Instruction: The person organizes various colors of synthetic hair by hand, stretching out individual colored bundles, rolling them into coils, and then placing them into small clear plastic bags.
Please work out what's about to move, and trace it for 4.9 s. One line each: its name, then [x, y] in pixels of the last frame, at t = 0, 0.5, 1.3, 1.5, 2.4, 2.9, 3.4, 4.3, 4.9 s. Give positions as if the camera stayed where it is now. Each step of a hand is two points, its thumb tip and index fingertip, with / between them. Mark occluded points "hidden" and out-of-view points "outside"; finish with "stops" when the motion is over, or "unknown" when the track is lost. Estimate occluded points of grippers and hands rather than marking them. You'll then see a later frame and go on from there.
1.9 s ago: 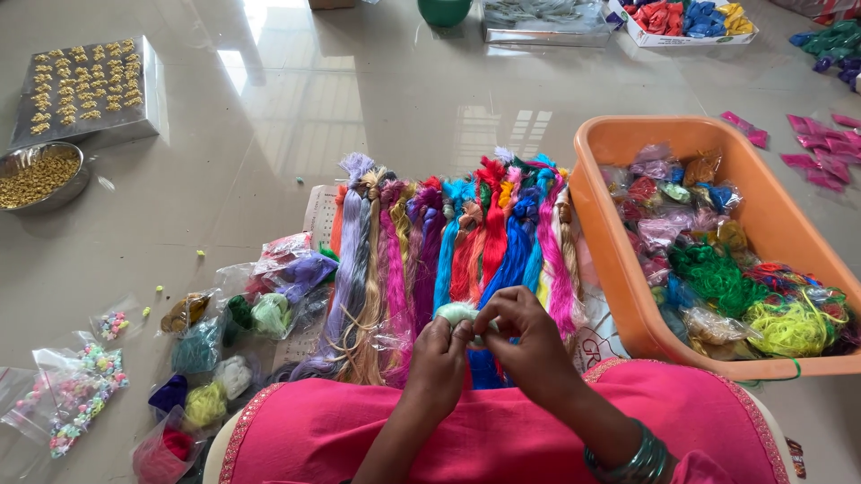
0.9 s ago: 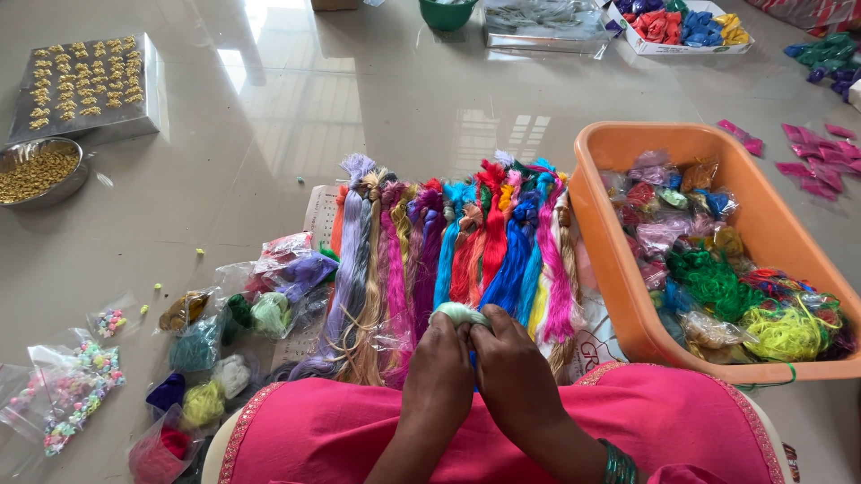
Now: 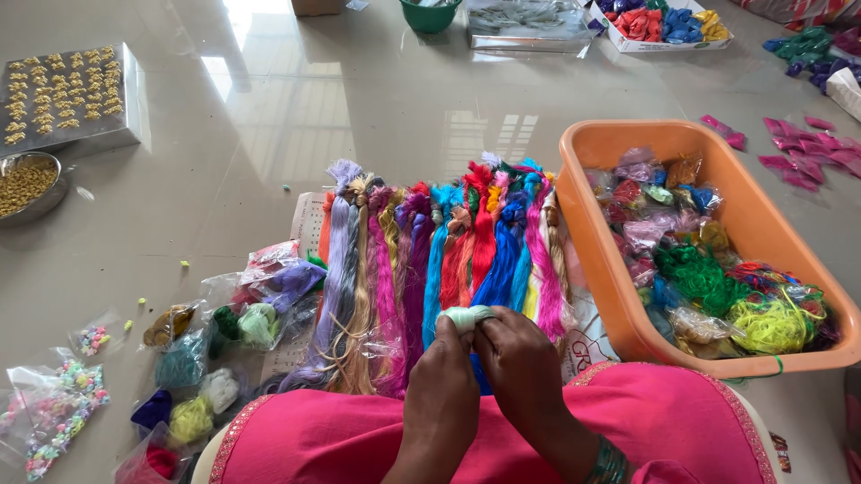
pale mint green hair bundle: [465, 317] [484, 318] [476, 326] [480, 326] [494, 322] [487, 318] [483, 323] [467, 341] [478, 335]
left hand: [462, 339]/[453, 327] [473, 340]/[464, 324] [482, 346]/[479, 329] [481, 342]/[484, 318] [492, 335]/[492, 312] [478, 328]/[476, 305] [458, 324]/[482, 316] [436, 329]/[463, 327] [440, 323]/[466, 325]
right hand: [476, 331]/[479, 324] [486, 338]/[485, 302] [486, 348]/[470, 321] [478, 349]/[470, 315] [490, 338]/[472, 327] [486, 339]/[478, 326] [488, 345]/[484, 324] [476, 362]/[486, 342] [517, 313]/[494, 325]

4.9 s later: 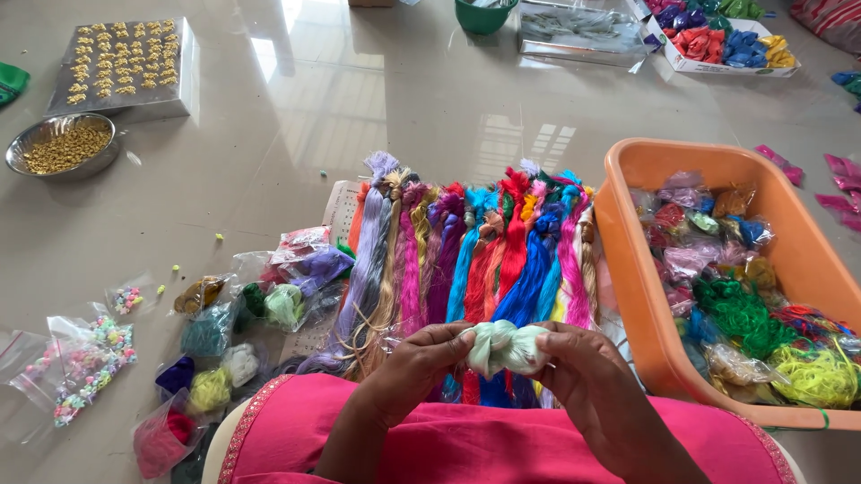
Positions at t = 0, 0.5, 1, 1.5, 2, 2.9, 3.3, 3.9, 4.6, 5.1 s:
left hand: [467, 331]/[492, 335] [467, 328]/[490, 331] [471, 327]/[495, 327] [465, 322]/[489, 328] [462, 319]/[491, 322] [468, 318]/[485, 324] [472, 320]/[494, 334] [489, 341]/[495, 339] stops
right hand: [551, 332]/[524, 340] [550, 322]/[524, 332] [546, 321]/[532, 334] [548, 316]/[539, 328] [540, 310]/[527, 322] [530, 315]/[526, 327] [529, 319]/[523, 331] [535, 316]/[525, 328] stops

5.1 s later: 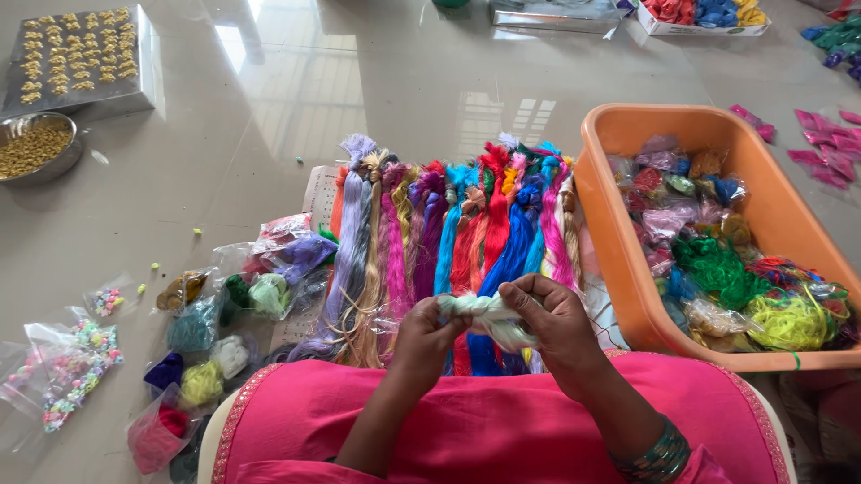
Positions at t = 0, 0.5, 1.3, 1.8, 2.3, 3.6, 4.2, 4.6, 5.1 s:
pale mint green hair bundle: [487, 316] [484, 315] [482, 311] [471, 310] [488, 310] [461, 325] [460, 329] stops
left hand: [469, 316]/[472, 311] [463, 309]/[478, 307] [460, 308]/[463, 301] [452, 300]/[457, 299] [447, 298]/[450, 299] [442, 292]/[463, 309] [447, 288]/[464, 304] [458, 297]/[464, 295] [449, 298]/[453, 296]
right hand: [512, 288]/[504, 297] [507, 287]/[499, 297] [501, 301]/[499, 305] [484, 352]/[482, 337] [515, 292]/[500, 292] [476, 332]/[482, 313] [466, 342]/[476, 318] [459, 345]/[467, 284] [492, 312]/[473, 301]

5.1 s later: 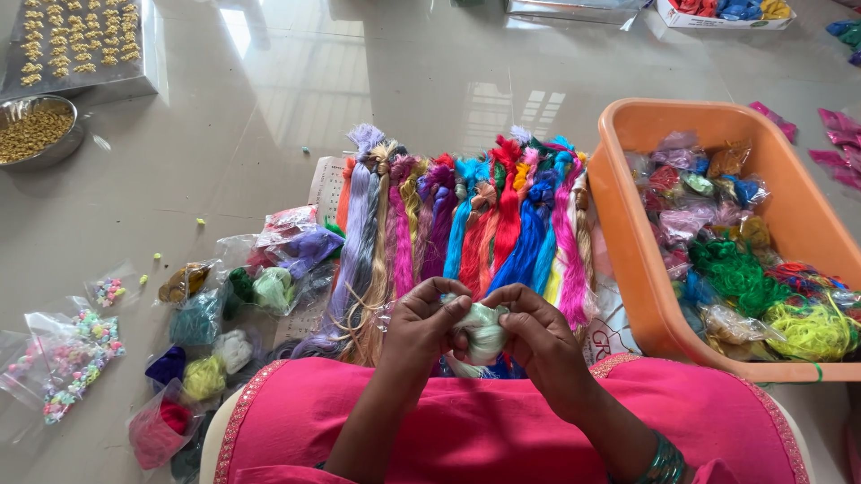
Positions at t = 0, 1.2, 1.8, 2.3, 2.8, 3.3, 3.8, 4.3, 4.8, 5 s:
pale mint green hair bundle: [480, 331] [489, 356] [482, 350] [486, 344] [507, 321] [479, 334] [475, 349] [462, 344] [436, 328] [425, 316]
left hand: [463, 299]/[467, 296] [460, 307]/[465, 304] [447, 302]/[450, 301] [442, 299]/[445, 297] [429, 291]/[431, 279] [437, 282]/[466, 285] [467, 302]/[489, 312] [435, 288]/[454, 296] [386, 272]/[406, 275] [393, 274]/[412, 277]
right hand: [507, 314]/[487, 302] [489, 319]/[469, 298] [491, 325]/[475, 313] [475, 349]/[470, 353] [511, 317]/[496, 339] [487, 333]/[479, 361] [486, 320]/[450, 322] [470, 345]/[461, 369] [506, 311]/[488, 308] [489, 362]/[477, 307]

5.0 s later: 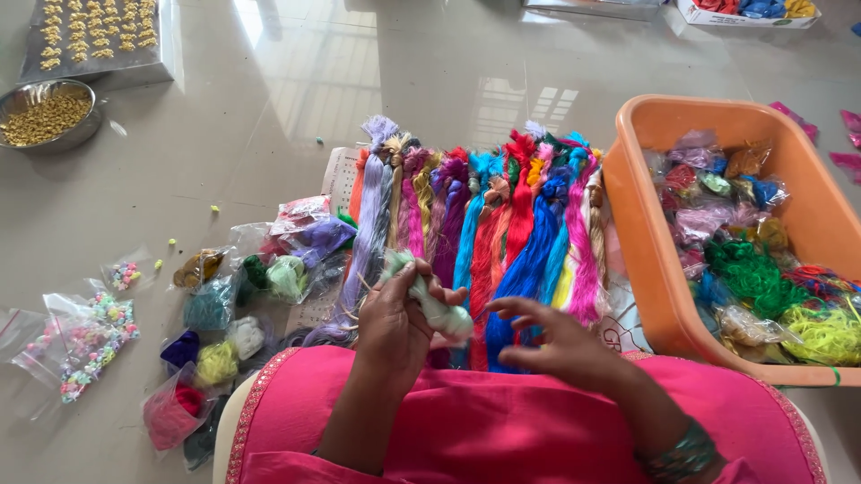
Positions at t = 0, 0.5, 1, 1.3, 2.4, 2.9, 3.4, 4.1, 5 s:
pale mint green hair bundle: [437, 309] [452, 321] [498, 305] [519, 286] [494, 240] [493, 308] [492, 303] [482, 289] [477, 288]
left hand: [406, 266]/[425, 270] [345, 265]/[361, 261] [376, 272]/[393, 272] [377, 272]/[391, 269] [435, 299]/[444, 301] [466, 298]/[500, 328] [503, 338]/[505, 326] [482, 298]/[456, 271] [464, 289]/[474, 290]
right hand: [500, 357]/[489, 301] [510, 368]/[498, 352] [605, 271]/[582, 268] [637, 247]/[626, 241] [589, 214]/[567, 205] [515, 265]/[499, 257] [502, 276]/[489, 272] [496, 296]/[487, 276] [499, 286]/[483, 264]

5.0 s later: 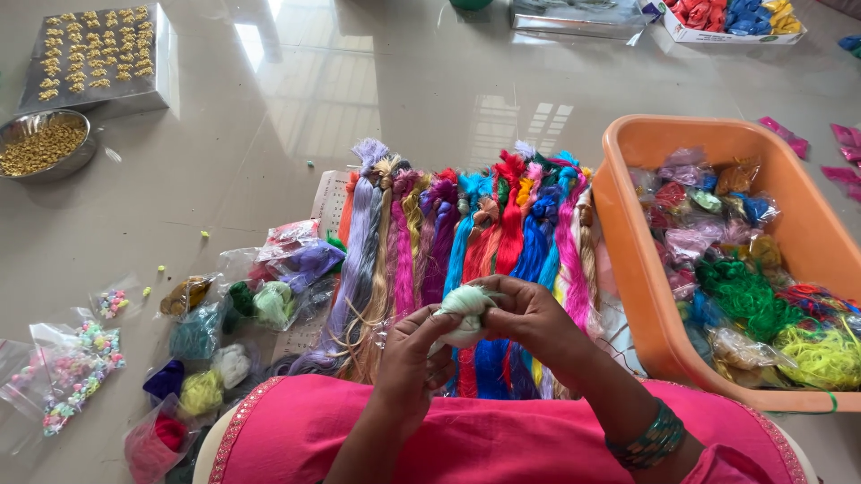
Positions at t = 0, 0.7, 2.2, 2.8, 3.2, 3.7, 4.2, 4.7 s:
pale mint green hair bundle: [463, 315] [458, 307] [473, 318] [518, 319] [521, 331] [521, 336] stops
left hand: [448, 316]/[459, 316] [436, 306]/[445, 297] [484, 334]/[476, 326] [514, 348]/[506, 337] [457, 355]/[443, 333] unknown
right hand: [485, 312]/[470, 288] [484, 308]/[472, 293] [478, 316]/[475, 293] [512, 314]/[508, 302] [518, 318]/[519, 299] [516, 314]/[513, 304] [512, 311]/[509, 303] [527, 287]/[497, 302]

